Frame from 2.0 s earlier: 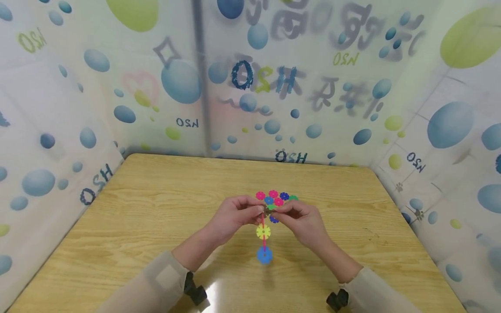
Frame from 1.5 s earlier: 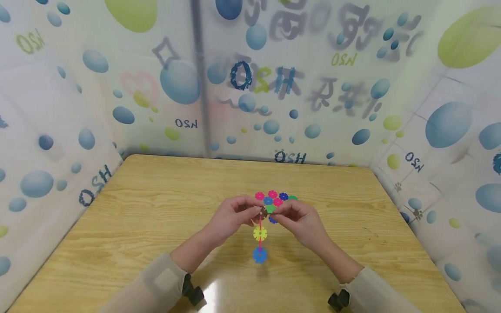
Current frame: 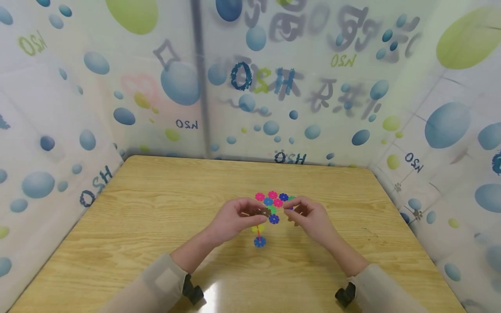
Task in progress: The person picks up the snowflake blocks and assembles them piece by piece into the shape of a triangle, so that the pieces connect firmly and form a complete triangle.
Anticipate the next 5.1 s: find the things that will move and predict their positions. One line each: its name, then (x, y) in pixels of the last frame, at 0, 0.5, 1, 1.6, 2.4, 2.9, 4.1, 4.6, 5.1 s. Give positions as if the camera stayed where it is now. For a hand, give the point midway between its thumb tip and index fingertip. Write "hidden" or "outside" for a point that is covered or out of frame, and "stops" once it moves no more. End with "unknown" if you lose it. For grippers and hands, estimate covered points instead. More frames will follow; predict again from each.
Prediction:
dark green snowflake block: (292, 198) (292, 198) (292, 200) (299, 200) (282, 212) (278, 212) (273, 211) stops
right hand: (281, 210) (294, 199) (288, 198) (295, 200) (279, 214) (276, 213) (273, 214) stops

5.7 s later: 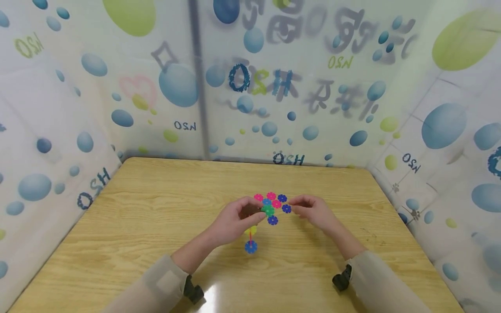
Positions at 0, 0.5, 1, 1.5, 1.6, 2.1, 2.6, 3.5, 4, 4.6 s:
dark blue snowflake block: (287, 209) (286, 209) (287, 208) (289, 209) (289, 210) (290, 210) (283, 211) (276, 215) (275, 215) (274, 219)
right hand: (286, 205) (283, 208) (283, 209) (285, 210) (285, 210) (285, 211) (280, 208) (274, 213) (272, 215) (270, 220)

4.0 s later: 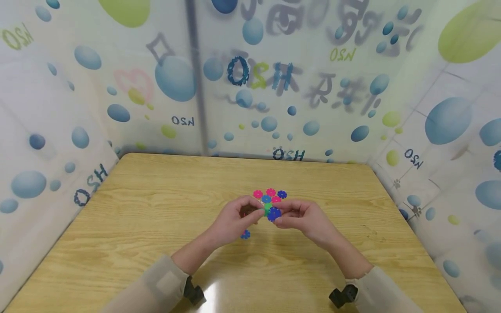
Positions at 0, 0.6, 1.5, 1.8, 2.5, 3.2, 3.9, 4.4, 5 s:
dark blue snowflake block: (272, 218) (272, 218) (272, 218) (272, 218) (273, 218) (275, 223) (281, 216) (280, 210) (278, 211)
right hand: (271, 213) (270, 218) (268, 213) (269, 211) (272, 222) (271, 223) (279, 216) (279, 211) (278, 211)

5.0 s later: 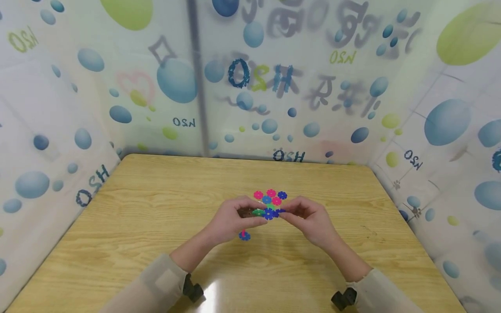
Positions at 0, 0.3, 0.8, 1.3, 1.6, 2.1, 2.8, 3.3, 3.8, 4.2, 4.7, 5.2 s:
dark blue snowflake block: (282, 195) (282, 195) (282, 195) (282, 195) (282, 195) (282, 195) (282, 195) (290, 199) (295, 200) (293, 204) (287, 208) (283, 209)
right hand: (278, 213) (278, 214) (276, 213) (286, 202) (289, 196) (283, 192) (278, 195) (287, 198) (292, 199) (290, 202) (286, 206) (282, 208)

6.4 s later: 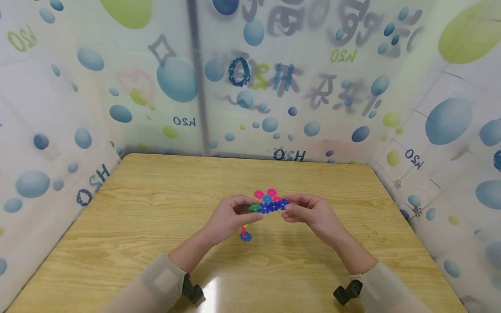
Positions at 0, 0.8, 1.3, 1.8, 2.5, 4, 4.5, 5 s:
multicolored snowflake block assembly: (249, 212) (249, 212) (247, 211) (250, 208) (251, 213) (262, 216) (264, 220) (257, 223)
dark green snowflake block: (254, 209) (255, 210) (253, 206) (252, 196) (257, 197) (269, 221) (272, 229) (267, 229)
dark blue snowflake block: (265, 208) (265, 209) (263, 206) (261, 191) (266, 192) (276, 221) (280, 232) (275, 230)
dark blue snowflake block: (274, 206) (275, 207) (271, 203) (269, 187) (273, 187) (283, 222) (288, 234) (284, 231)
dark blue snowflake block: (283, 204) (283, 204) (281, 201) (278, 183) (283, 183) (290, 224) (295, 238) (292, 233)
left hand: (258, 210) (257, 211) (255, 209) (253, 194) (248, 192) (249, 199) (260, 208) (253, 210)
right hand: (281, 204) (282, 203) (285, 201) (264, 230) (256, 245) (264, 204) (264, 204) (271, 195)

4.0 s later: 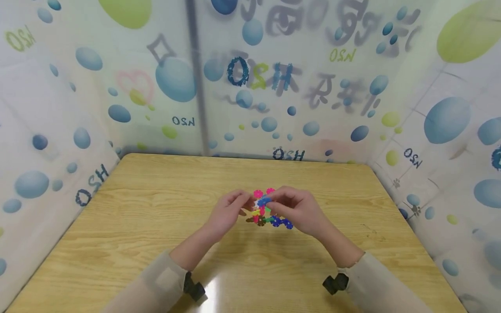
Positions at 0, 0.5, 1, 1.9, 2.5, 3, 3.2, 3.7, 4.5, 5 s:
multicolored snowflake block assembly: (261, 216) (263, 220) (256, 222) (254, 223) (254, 224) (256, 224) (257, 224) (258, 222) stops
brown snowflake block: (261, 221) (264, 227) (258, 228) (256, 231) (257, 234) (259, 233) (260, 232) (261, 229) (261, 224) (261, 224)
dark green snowflake block: (268, 221) (272, 228) (267, 229) (265, 230) (266, 233) (269, 233) (270, 232) (270, 229) stops
dark blue snowflake block: (275, 221) (280, 231) (274, 229) (274, 231) (275, 235) (277, 233) (279, 233) (279, 228) stops
dark blue snowflake block: (282, 222) (287, 234) (283, 230) (283, 231) (283, 235) (285, 233) (287, 233) (286, 227) stops
dark blue snowflake block: (289, 223) (294, 237) (291, 232) (291, 233) (291, 237) (294, 235) (295, 235) (294, 229) stops
left hand: (248, 198) (259, 208) (252, 210) (247, 201) (249, 203) (252, 204) (253, 205) (251, 202) stops
right hand: (263, 204) (263, 204) (270, 195) (270, 212) (274, 210) (268, 199) (266, 199) (265, 200) (261, 204) (258, 204)

